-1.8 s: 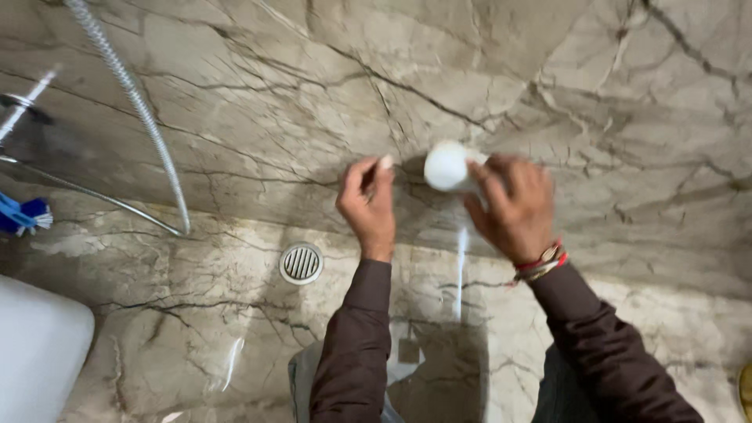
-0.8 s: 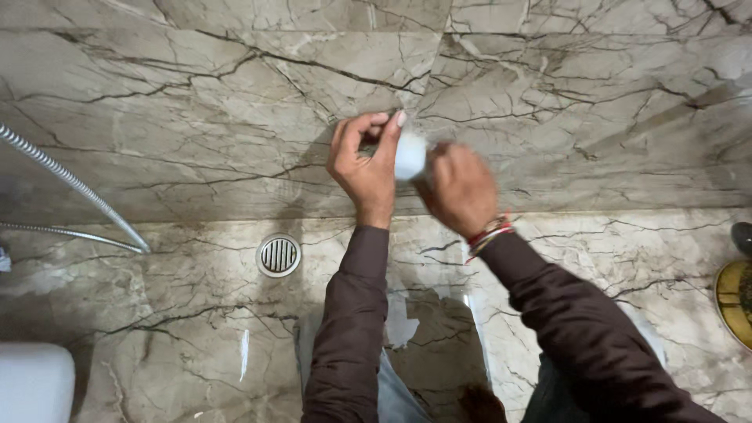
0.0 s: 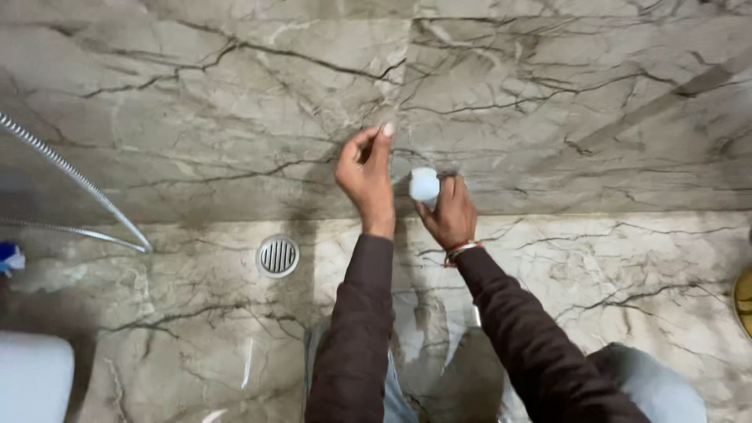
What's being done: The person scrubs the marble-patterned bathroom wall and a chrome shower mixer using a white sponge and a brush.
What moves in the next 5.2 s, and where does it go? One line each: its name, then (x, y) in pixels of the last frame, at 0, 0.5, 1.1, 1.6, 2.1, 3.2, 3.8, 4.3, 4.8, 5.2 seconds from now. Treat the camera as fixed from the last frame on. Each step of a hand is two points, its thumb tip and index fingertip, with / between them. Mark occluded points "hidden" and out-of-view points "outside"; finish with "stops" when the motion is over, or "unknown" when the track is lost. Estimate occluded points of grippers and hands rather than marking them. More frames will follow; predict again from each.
white scrub brush: (424, 186) (419, 201) (453, 189) (469, 149) (514, 75) (418, 13) outside (538, 39) (506, 97) (676, 43)
left hand: (389, 133)/(384, 133) (398, 168)/(397, 162) (419, 167)/(417, 159) (415, 146)/(411, 141) (418, 144)/(413, 140) (420, 147)/(416, 140) (416, 145)/(412, 139) (411, 135)/(406, 133) (430, 121)/(423, 108) (437, 122)/(429, 102)
right hand: (418, 199)/(441, 182) (409, 206)/(426, 195) (444, 188)/(458, 183) (454, 159)/(489, 142) (496, 102)/(555, 50) (445, 40)/outside outside (560, 69)/(606, 9) (517, 113)/(560, 84) (620, 79)/(697, 55)

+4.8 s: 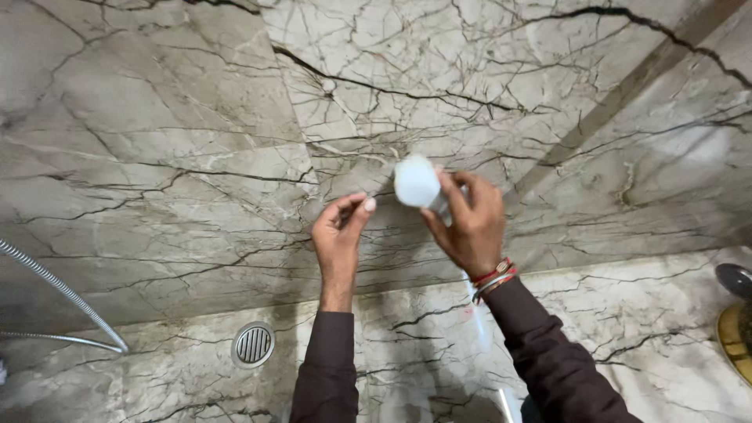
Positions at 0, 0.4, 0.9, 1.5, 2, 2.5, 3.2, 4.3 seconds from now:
white scrub brush: (421, 184) (533, 134) (550, 163) (525, 198) (509, 227) (511, 239) (477, 268) (461, 288)
left hand: (369, 208)/(363, 198) (374, 208)/(367, 193) (365, 192)/(369, 197) (378, 183)/(384, 185) (376, 185)/(387, 192) (377, 181)/(388, 189) stops
right hand: (434, 195)/(457, 172) (504, 161)/(550, 141) (525, 175)/(574, 159) (508, 204)/(540, 200) (500, 228)/(523, 232) (505, 241)/(514, 243) (474, 268)/(478, 272) (462, 293)/(458, 297)

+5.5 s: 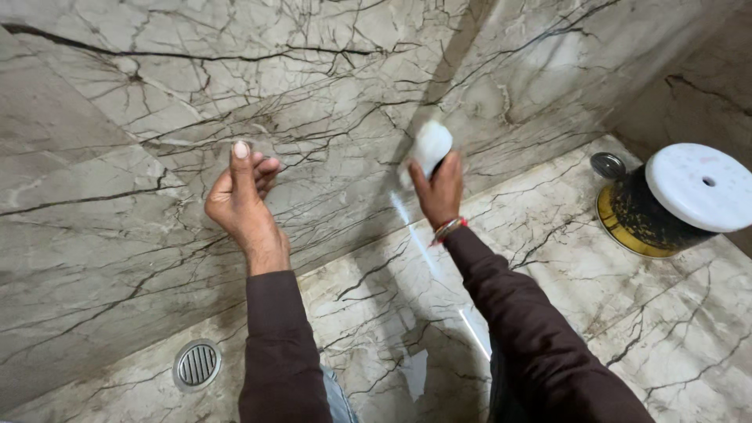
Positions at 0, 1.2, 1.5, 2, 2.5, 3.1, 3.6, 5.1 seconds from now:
white scrub brush: (428, 152) (438, 5) outside outside outside outside outside outside
left hand: (239, 147)/(261, 156) (296, 153)/(291, 160) (342, 121)/(323, 105) (416, 56)/(362, 24) outside outside outside outside
right hand: (413, 152)/(445, 140) (429, 42)/(458, 16) (396, 49)/(423, 10) (417, 17)/outside (467, 70)/outside (547, 35)/outside (565, 41)/outside (617, 30)/outside

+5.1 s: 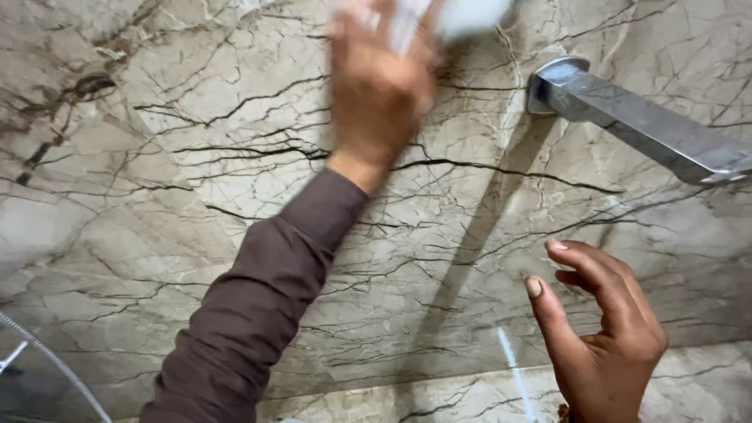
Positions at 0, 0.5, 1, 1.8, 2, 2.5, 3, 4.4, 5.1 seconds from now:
white scrub brush: (452, 16) (471, 7) (468, 26) (517, 185) (515, 137) (495, 205) (486, 214) (591, 288) (507, 286)
left hand: (456, 57)/(467, 13) (479, 44)/outside (470, 68)/(477, 26) (508, 193)/(517, 169) (508, 167)/(525, 136) (469, 233)/(480, 202) (453, 240)/(450, 222) (463, 238)/(462, 234) (464, 242)/(465, 236)
right hand: (537, 276)/(558, 245) (559, 273)/(581, 246) (559, 272)/(580, 247) (565, 255)/(587, 233) (552, 246)/(577, 220) (514, 229)/(543, 202) (506, 240)/(529, 219) (564, 291)/(592, 302) (486, 300)/(520, 299)

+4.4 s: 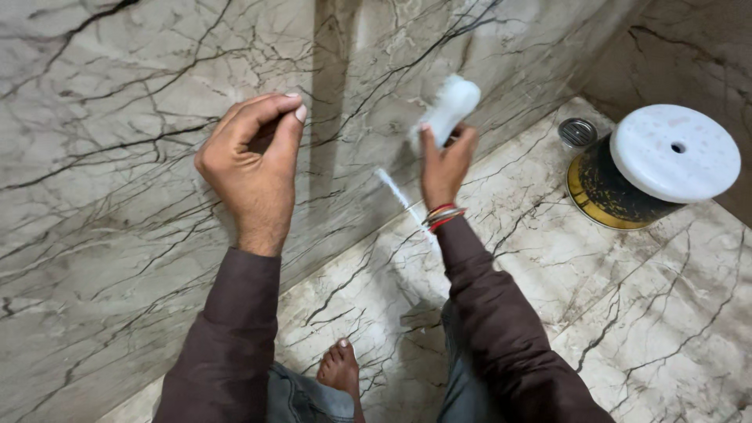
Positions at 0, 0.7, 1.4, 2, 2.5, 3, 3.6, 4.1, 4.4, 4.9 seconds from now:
white scrub brush: (445, 113) (371, 150) (427, 132) (386, 198) (402, 188) (397, 204) (374, 133) (392, 40) outside outside
left hand: (296, 109)/(291, 101) (300, 113)/(297, 104) (311, 125)/(306, 106) (325, 136)/(320, 118) (381, 236)/(383, 211) (382, 233)/(382, 206) (358, 139)/(350, 113) (289, 119)/(279, 91) (280, 117)/(276, 97) (249, 46)/(229, 16)
right hand: (424, 128)/(450, 128) (357, 175)/(388, 157) (420, 140)/(437, 139) (381, 196)/(383, 213) (381, 201)/(384, 211) (383, 206)/(379, 223) (367, 146)/(388, 136) (370, 86)/(410, 53) outside outside

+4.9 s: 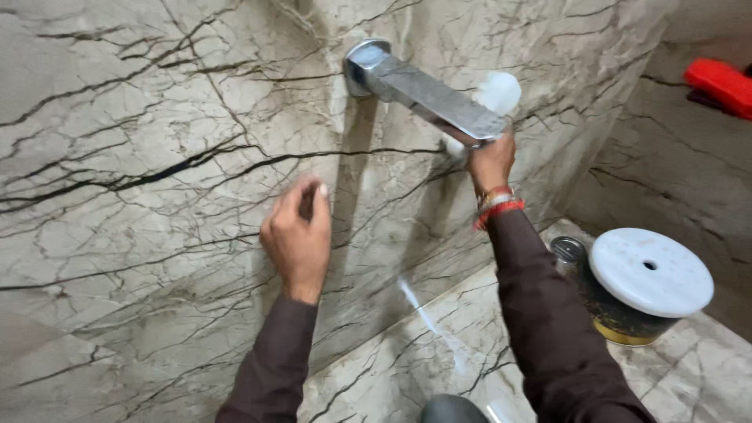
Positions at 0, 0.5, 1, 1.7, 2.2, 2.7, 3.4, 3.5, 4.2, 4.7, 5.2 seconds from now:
white scrub brush: (489, 103) (504, 40) outside (438, 172) (446, 182) (441, 176) (421, 226) (455, 188) (540, 115) (539, 65) (535, 1)
left hand: (324, 188)/(315, 172) (388, 88)/(388, 48) (374, 78)/(377, 47) (417, 177)/(396, 160) (428, 177)/(420, 168) (405, 170)/(401, 161) (389, 174)/(386, 168) (392, 179)/(390, 173) (396, 181)/(390, 175) (393, 181)/(389, 178) (388, 175)/(386, 175)
right hand: (459, 134)/(474, 133) (478, 61)/(503, 61) outside (451, 175)/(465, 155) (459, 191)/(466, 153) (448, 196)/(466, 159) (431, 235)/(430, 202) (457, 199)/(470, 172) (520, 122)/(574, 97) (513, 85)/(563, 45) (507, 30)/outside

